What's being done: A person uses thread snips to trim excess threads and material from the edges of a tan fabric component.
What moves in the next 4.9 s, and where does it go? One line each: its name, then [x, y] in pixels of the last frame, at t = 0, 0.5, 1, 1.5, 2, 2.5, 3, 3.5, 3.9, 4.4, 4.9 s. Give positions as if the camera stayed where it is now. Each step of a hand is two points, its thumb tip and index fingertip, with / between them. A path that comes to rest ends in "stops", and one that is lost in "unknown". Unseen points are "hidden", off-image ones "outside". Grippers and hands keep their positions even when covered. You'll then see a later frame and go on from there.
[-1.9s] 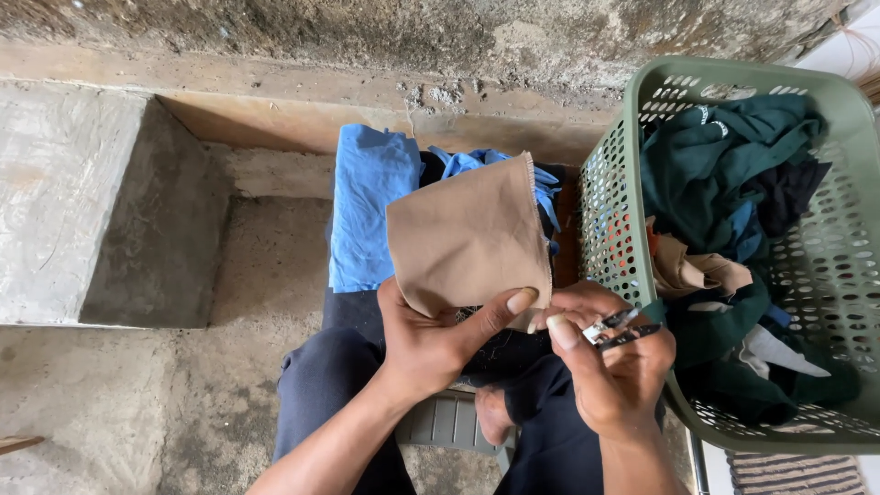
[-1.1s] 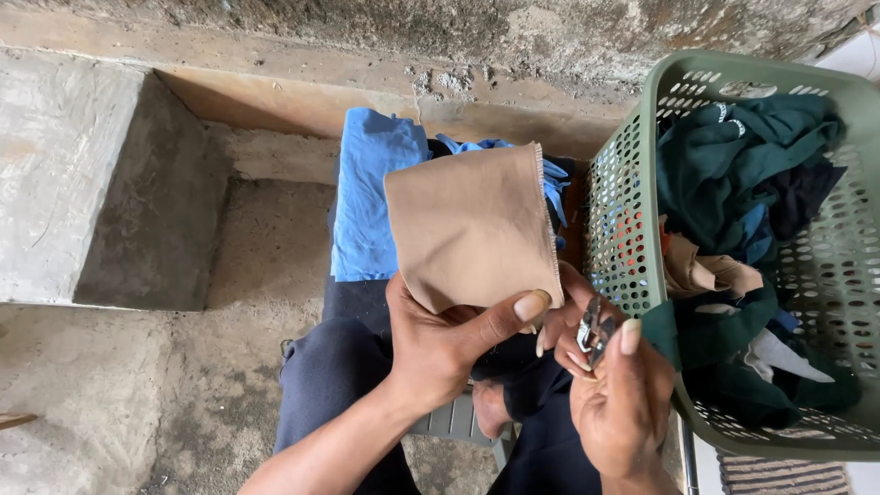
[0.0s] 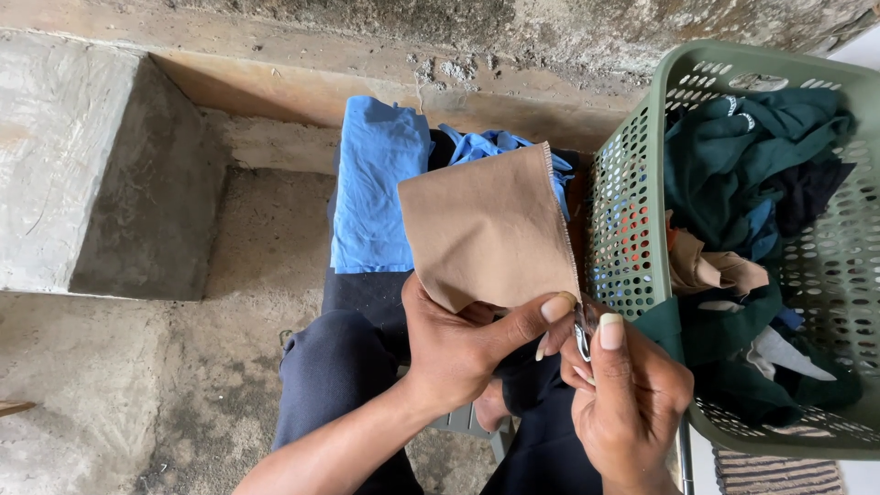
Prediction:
tan fabric piece: [490, 228] [484, 229] [484, 229] [484, 229] [485, 230] [484, 231] [483, 231] [494, 235] [543, 265] [522, 269] [513, 260]
metal thread snips: [582, 337] [583, 335] [584, 332] [585, 328] [585, 325] [585, 320] [585, 318] [626, 324] [662, 330] [647, 343] [652, 345]
left hand: [554, 297]/[503, 302] [555, 301]/[494, 310] [556, 304]/[507, 305] [557, 304]/[506, 308] [557, 305]/[507, 306] [560, 305]/[514, 309] [559, 305]/[513, 309] [567, 310]/[533, 300] [494, 311]/[539, 246] [562, 330]/[567, 285] [556, 300]/[546, 256]
right hand: [610, 325]/[558, 355] [605, 327]/[567, 360] [607, 319]/[562, 336] [606, 318]/[569, 359] [605, 315]/[566, 359] [608, 312]/[564, 355] [606, 314]/[571, 360] [590, 314]/[587, 310] [599, 316]/[608, 309] [593, 323]/[601, 319] [599, 314]/[607, 322]

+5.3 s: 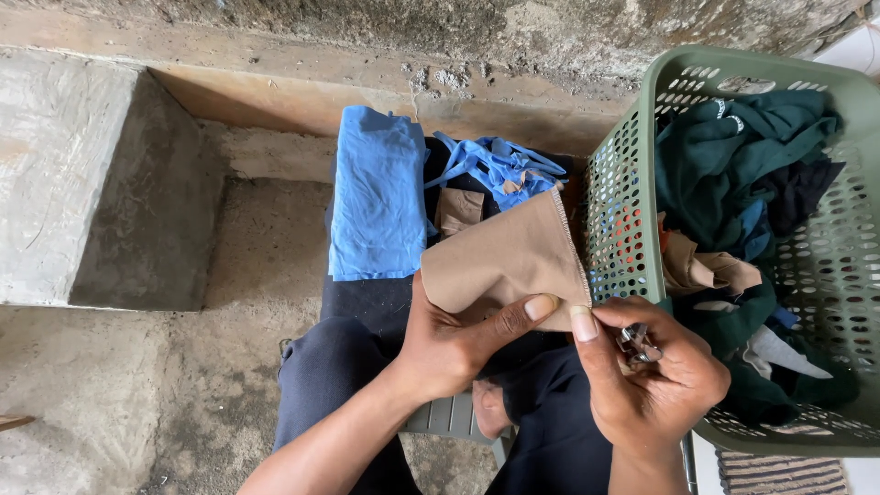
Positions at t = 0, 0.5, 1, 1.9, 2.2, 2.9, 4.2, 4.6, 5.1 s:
tan fabric piece: [509, 264] [520, 276] [513, 273] [514, 276] [500, 264] [480, 261] stops
metal thread snips: [637, 345] [658, 325] [645, 332] [649, 310] [660, 304] [584, 325] [580, 314] stops
left hand: [541, 303]/[542, 273] [552, 327]/[550, 302] [566, 318]/[551, 277] [572, 334]/[563, 255] [558, 306]/[544, 313] [547, 311]/[529, 257] [553, 309]/[547, 271] stops
right hand: [585, 312]/[597, 320] [588, 304]/[601, 296] [590, 308]/[595, 291] [591, 287]/[599, 279] [620, 301]/[595, 278] [598, 324]/[565, 282] [591, 322]/[556, 332] [591, 322]/[556, 333] [591, 320]/[563, 337]

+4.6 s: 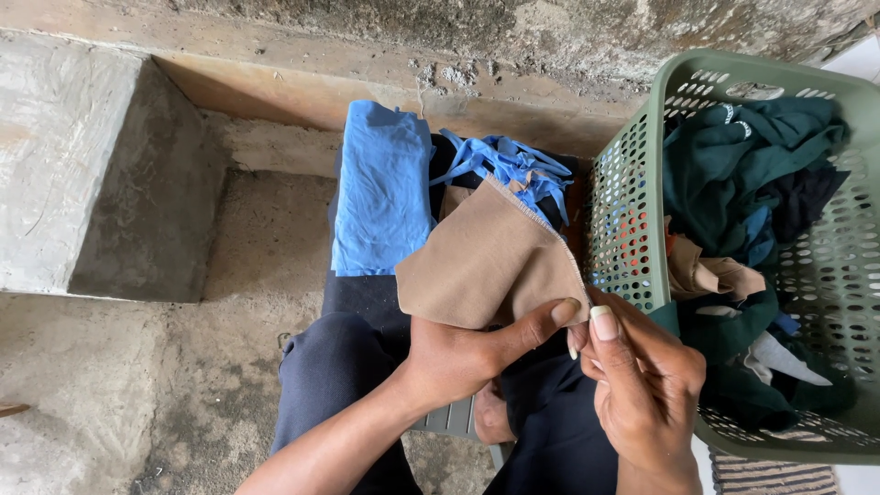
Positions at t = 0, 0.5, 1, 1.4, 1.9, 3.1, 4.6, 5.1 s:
metal thread snips: [590, 311] [589, 311] [588, 310] [586, 308] hidden hidden [589, 292] [590, 292]
left hand: [564, 307]/[558, 269] [567, 308]/[561, 270] [565, 308]/[558, 261] [562, 306]/[549, 254] [559, 306]/[544, 254] [563, 306]/[552, 258] [566, 307]/[555, 250] [568, 310]/[557, 257]
right hand: [601, 320]/[564, 330] [601, 317]/[571, 334] [600, 315]/[567, 329] [597, 310]/[573, 339] [597, 310]/[570, 333] [598, 310]/[565, 300] [597, 310]/[569, 288] [599, 307]/[571, 293]

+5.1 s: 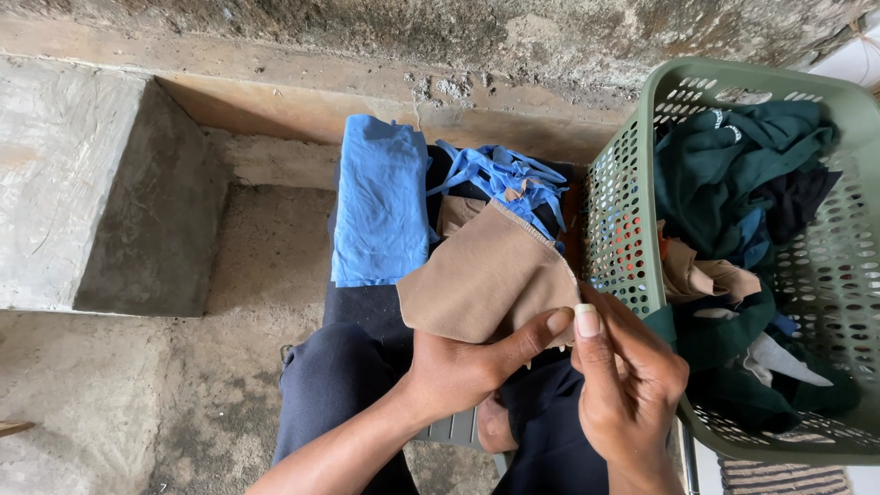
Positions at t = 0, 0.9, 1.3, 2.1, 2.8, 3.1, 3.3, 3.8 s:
metal thread snips: [579, 300] [578, 297] [580, 293] [605, 319] [582, 310] stops
left hand: [556, 317]/[546, 266] [556, 318]/[545, 273] [555, 317]/[543, 271] [536, 302]/[509, 283] [537, 299]/[517, 263] [542, 300]/[521, 259] [541, 296]/[519, 272] [540, 298]/[517, 262]
right hand: [587, 314]/[561, 301] [588, 313]/[563, 301] [592, 311]/[568, 296] [565, 313]/[569, 320] [593, 312]/[563, 312] [591, 307]/[579, 342] [590, 305]/[609, 365] [588, 304]/[605, 364]

